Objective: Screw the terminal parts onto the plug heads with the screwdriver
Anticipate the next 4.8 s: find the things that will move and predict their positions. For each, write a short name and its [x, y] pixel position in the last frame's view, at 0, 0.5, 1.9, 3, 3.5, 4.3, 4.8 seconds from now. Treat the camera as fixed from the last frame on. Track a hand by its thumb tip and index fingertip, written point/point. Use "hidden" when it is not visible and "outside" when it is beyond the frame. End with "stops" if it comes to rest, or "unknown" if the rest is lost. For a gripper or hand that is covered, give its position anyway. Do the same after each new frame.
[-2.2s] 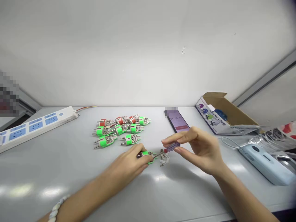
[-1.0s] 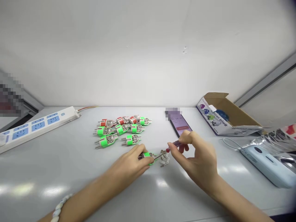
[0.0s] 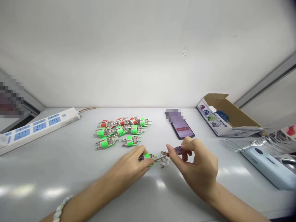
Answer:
purple-handled screwdriver: [169, 154] [181, 142] [151, 131] [169, 147] [165, 156] [163, 160] [163, 161]
green plug head: [148, 158] [147, 163] [125, 142] hidden hidden [122, 143] [122, 143]
green plug head: [132, 141] [132, 141] [132, 141] [148, 149] [142, 151] [145, 161] [145, 158]
left hand: [144, 163]/[151, 165] [143, 164]/[151, 160] [122, 143]/[126, 141] [143, 149]/[145, 144] [140, 155]/[143, 150] [144, 163]/[151, 162] [141, 161]/[151, 163]
right hand: [171, 145]/[183, 158] [187, 129]/[196, 131] [150, 133]/[149, 133] [169, 148]/[167, 152] [166, 157]/[163, 158] [160, 159]/[154, 160] [159, 158]/[155, 160]

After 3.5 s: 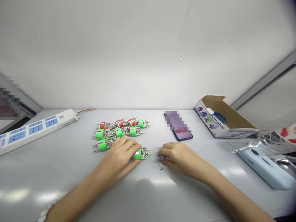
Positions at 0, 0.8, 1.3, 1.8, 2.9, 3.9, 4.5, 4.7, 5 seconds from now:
purple-handled screwdriver: [164, 158] [162, 162] [161, 163] [161, 163] [171, 146] [167, 145] [166, 150] stops
green plug head: [141, 154] [148, 164] [147, 161] stops
left hand: [139, 157]/[142, 152] [143, 166]/[150, 164] [140, 163]/[150, 165] [139, 165]/[150, 165] stops
right hand: [165, 159]/[162, 160] [158, 161]/[153, 162] [158, 160]/[154, 162] [160, 160]/[153, 164] [164, 146]/[168, 156] [169, 138]/[168, 148] [166, 150]/[166, 143] [168, 151]/[163, 143] [171, 149]/[167, 141]

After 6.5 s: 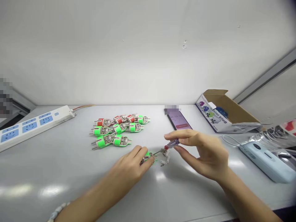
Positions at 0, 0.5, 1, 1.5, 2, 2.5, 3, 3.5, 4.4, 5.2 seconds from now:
purple-handled screwdriver: [166, 147] [167, 147] [168, 149] [170, 150] [169, 152] [170, 154] [170, 151] [172, 152] [166, 139] [165, 138]
right hand: [177, 146]/[181, 151] [174, 143]/[177, 147] [172, 144]/[182, 154] [175, 150]/[163, 145] [172, 152]/[175, 160] [176, 151]/[174, 157] [175, 150]/[181, 159] [175, 148]/[187, 162] [165, 139]/[168, 138] [165, 133]/[165, 139]

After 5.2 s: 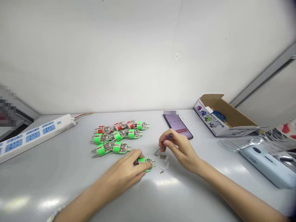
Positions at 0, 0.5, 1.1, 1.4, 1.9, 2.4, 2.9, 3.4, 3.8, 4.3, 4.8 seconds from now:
purple-handled screwdriver: [163, 145] [168, 145] [167, 145] [167, 146] [165, 152] [165, 152] [165, 156] [166, 158] stops
left hand: [138, 169]/[149, 168] [140, 168]/[149, 169] [141, 169]/[148, 171] [141, 169]/[148, 170] [140, 169]/[148, 168] [140, 168]/[148, 167] [141, 172]/[149, 163] [145, 172]/[149, 163] stops
right hand: [163, 140]/[163, 146] [173, 133]/[170, 140] [172, 135]/[170, 141] [172, 136]/[169, 143] [169, 146]/[166, 152] [169, 146]/[165, 152] [167, 154]/[165, 159] [168, 159]/[167, 162] [168, 158]/[167, 160] [168, 155]/[171, 156] [173, 156]/[173, 160]

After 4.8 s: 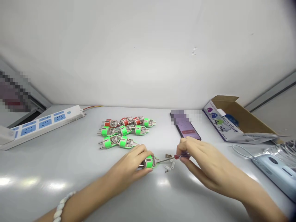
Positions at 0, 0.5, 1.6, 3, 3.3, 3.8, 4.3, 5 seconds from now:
purple-handled screwdriver: [175, 157] [176, 158] [175, 161] [173, 173] [174, 173] [185, 156] [179, 131] [169, 153]
green plug head: [150, 162] [151, 162] [151, 163] [152, 165] [153, 165] [149, 155] [143, 140] [143, 140]
left hand: [149, 168]/[154, 161] [149, 167]/[154, 161] [149, 169]/[155, 161] [151, 168]/[151, 168] [150, 167]/[153, 167] [148, 158]/[149, 154] [140, 134]/[141, 128] [137, 128]/[136, 128]
right hand: [181, 155]/[181, 159] [179, 156]/[182, 163] [183, 156]/[181, 168] [192, 182]/[181, 188] [192, 182]/[184, 188] [188, 156]/[190, 168] [182, 131]/[187, 143] [173, 161]/[170, 161]

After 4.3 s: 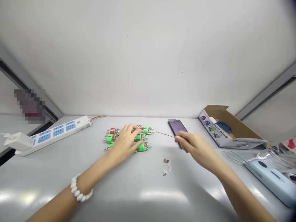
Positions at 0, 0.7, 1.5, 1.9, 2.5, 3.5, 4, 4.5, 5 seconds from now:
purple-handled screwdriver: [174, 137] [168, 158] [164, 172] [163, 169] [163, 170] [161, 176] [161, 180] [162, 172] [161, 176]
green plug head: [141, 138] [141, 134] [138, 167] [148, 166] [154, 164] stops
left hand: [141, 140]/[142, 135] [139, 135]/[138, 135] [133, 167]/[135, 167] [141, 167]/[147, 163] [147, 166]/[153, 163] [146, 166]/[152, 162] [145, 165]/[151, 163] [146, 167]/[155, 162] [144, 164]/[158, 169]
right hand: [177, 137]/[182, 148] [171, 166]/[168, 166] [168, 170]/[161, 174] [165, 165]/[162, 168] [169, 166]/[164, 166] [167, 164]/[157, 164] [167, 167]/[161, 173] [163, 166]/[159, 162] [160, 163]/[156, 163]

